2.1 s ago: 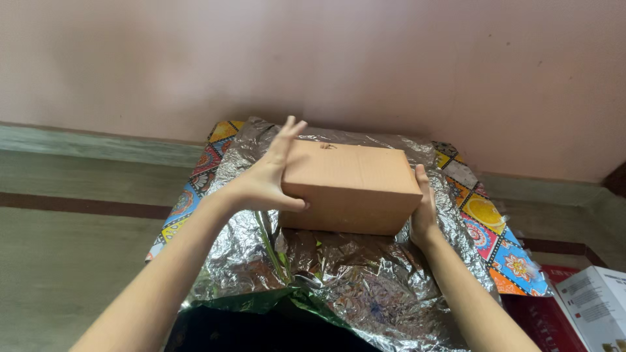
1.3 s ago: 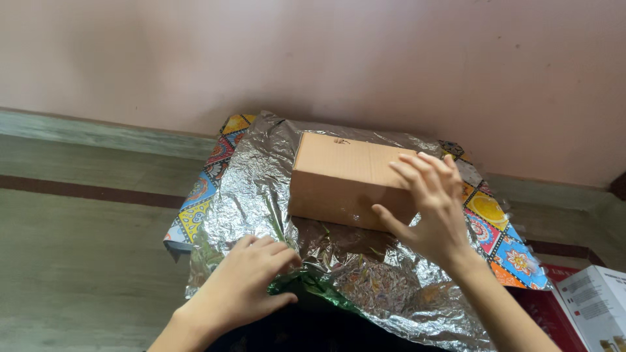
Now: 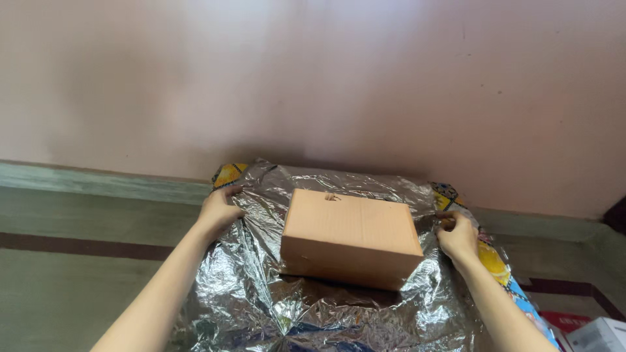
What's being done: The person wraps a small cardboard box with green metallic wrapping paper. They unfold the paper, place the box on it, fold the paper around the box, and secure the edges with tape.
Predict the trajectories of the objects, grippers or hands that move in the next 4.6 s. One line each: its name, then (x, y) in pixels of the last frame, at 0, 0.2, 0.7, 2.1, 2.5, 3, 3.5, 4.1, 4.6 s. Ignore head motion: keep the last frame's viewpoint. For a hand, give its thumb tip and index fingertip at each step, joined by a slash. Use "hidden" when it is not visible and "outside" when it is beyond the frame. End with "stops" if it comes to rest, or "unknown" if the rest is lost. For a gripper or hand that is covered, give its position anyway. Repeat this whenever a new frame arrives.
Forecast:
green and silver metallic wrapping paper: (333, 288) (331, 288) (323, 199) (334, 188) (336, 186) (335, 182) (337, 173) (328, 289) (328, 289)
left hand: (240, 213)/(238, 188) (234, 215)/(230, 197) (263, 167)/(234, 153) (268, 159)/(261, 167) (268, 141)/(268, 155) (257, 140)/(261, 132) (260, 98)/(262, 87) (253, 132)/(250, 113) (283, 187)/(275, 172)
right hand: (441, 228)/(442, 216) (437, 224)/(442, 212) (410, 194)/(434, 182) (432, 135)/(427, 135) (444, 133)/(451, 130) (452, 121)/(453, 123) (466, 122)/(468, 111) (440, 150)/(458, 137) (418, 190)/(401, 193)

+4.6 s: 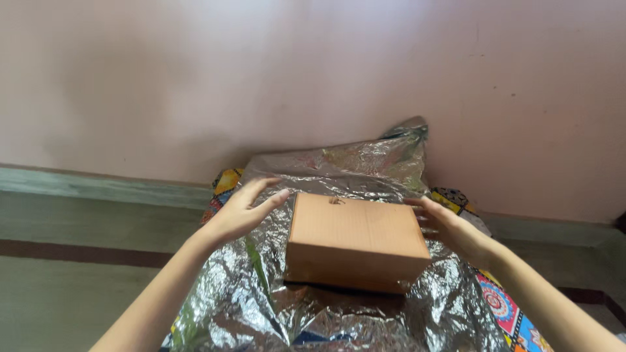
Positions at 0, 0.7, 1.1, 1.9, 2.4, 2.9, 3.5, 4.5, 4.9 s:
small brown cardboard box: (356, 242) (352, 259) (349, 256) (351, 258) (358, 252) (358, 252) (351, 232) stops
green and silver metallic wrapping paper: (333, 298) (333, 298) (333, 298) (333, 298) (279, 259) (284, 255) (331, 283) (340, 309) (354, 288)
left hand: (284, 200)/(275, 181) (280, 287)/(277, 241) (285, 311)/(275, 255) (256, 256)/(249, 227) (233, 219)/(232, 209) (232, 216)/(233, 204) (292, 275)/(287, 226) (271, 335)/(276, 326) (281, 288)/(270, 285)
right hand: (426, 201)/(407, 203) (405, 293)/(400, 261) (406, 314)/(405, 284) (417, 278)/(412, 256) (437, 238)/(444, 222) (441, 221)/(442, 211) (415, 259)/(408, 244) outside/(436, 338) (448, 286)/(454, 285)

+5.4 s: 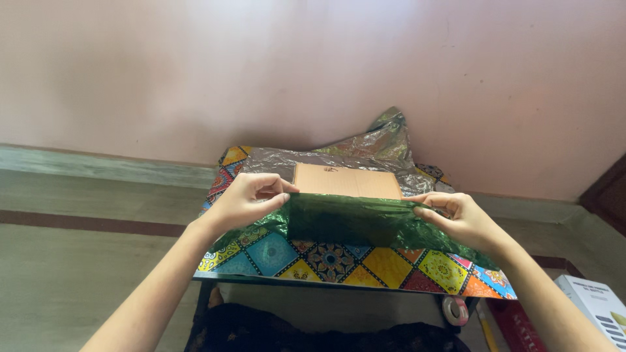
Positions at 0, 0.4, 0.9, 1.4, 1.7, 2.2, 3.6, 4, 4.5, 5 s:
green and silver metallic wrapping paper: (344, 217) (342, 213) (342, 216) (341, 217) (342, 220) (340, 220) (342, 213) (341, 212) (339, 207) (345, 204)
left hand: (286, 198)/(274, 206) (284, 189)/(270, 194) (279, 189)/(271, 188) (292, 218)/(289, 171) (312, 206)/(311, 196) (313, 202)/(307, 192) (314, 191)/(298, 187) (313, 186)/(293, 181) (377, 225)/(365, 194) (376, 205)/(362, 196)
right hand: (418, 212)/(405, 204) (412, 207)/(413, 211) (412, 210)/(417, 211) (412, 207)/(410, 210) (424, 225)/(421, 225) (446, 212)/(449, 223) (389, 198)/(399, 203) (393, 195)/(410, 208) (392, 197)/(409, 206) (450, 187)/(460, 193)

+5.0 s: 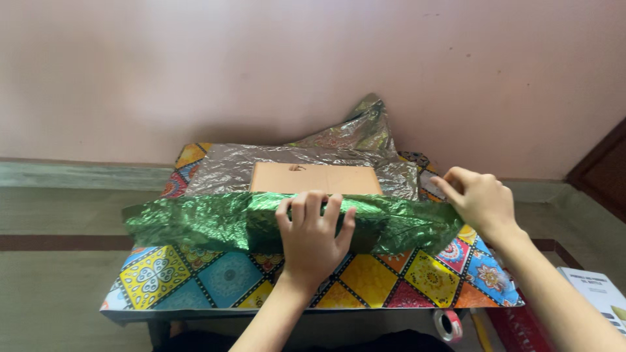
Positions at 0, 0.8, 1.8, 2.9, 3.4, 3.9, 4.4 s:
left hand: (352, 209)/(336, 199) (342, 218)/(327, 203) (346, 219)/(331, 206) (338, 216)/(335, 194) (303, 198)/(303, 189) (305, 198)/(300, 195) (316, 199)/(303, 180)
right hand: (437, 179)/(448, 184) (449, 170)/(451, 170) (438, 159)/(440, 161) (377, 163)/(367, 165) (332, 189)/(334, 188) (324, 195)/(328, 191) (322, 195)/(326, 191)

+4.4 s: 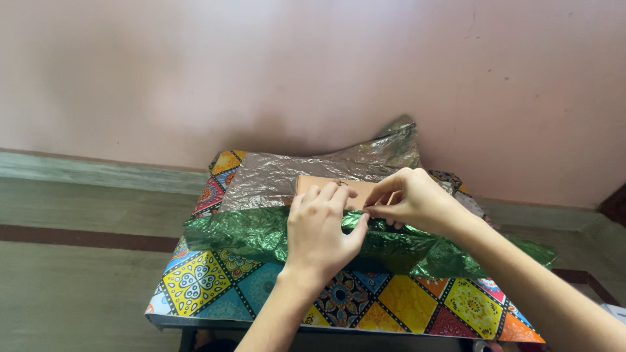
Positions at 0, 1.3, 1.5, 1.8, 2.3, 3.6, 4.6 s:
small brown cardboard box: (356, 195) (356, 195) (356, 195) (356, 195) (356, 195) (373, 199) hidden
green and silver metallic wrapping paper: (357, 235) (360, 227) (358, 229) (358, 230) (365, 233) (372, 240) (367, 201)
left hand: (365, 216)/(352, 195) (365, 218)/(358, 187) (367, 218)/(359, 184) (366, 219)/(356, 181) (330, 233)/(337, 178) (365, 230)/(368, 211) (356, 178)/(357, 164)
right hand: (366, 211)/(369, 208) (367, 199)/(378, 191) (365, 193)/(376, 195) (367, 193)/(372, 191) (403, 237)/(396, 173) (422, 246)/(402, 195) (384, 249)/(380, 166)

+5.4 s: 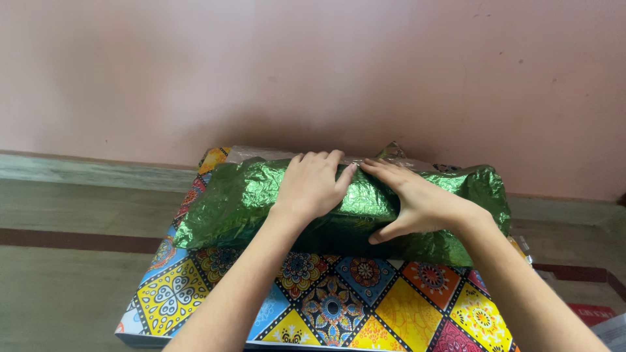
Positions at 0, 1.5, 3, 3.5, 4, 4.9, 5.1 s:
green and silver metallic wrapping paper: (352, 207) (359, 221) (348, 217) (343, 198) (336, 195) (316, 237) (300, 238)
left hand: (352, 166)/(338, 160) (353, 269)/(356, 172) (326, 266)/(348, 176) (330, 228)/(343, 148) (337, 239)/(320, 205) (305, 200)/(273, 163) (288, 192)/(272, 157)
right hand: (376, 240)/(363, 159) (398, 250)/(389, 177) (369, 203)/(365, 178) (356, 172)/(358, 156) (358, 166)/(358, 156) (344, 185)/(342, 198) (337, 194)/(331, 203)

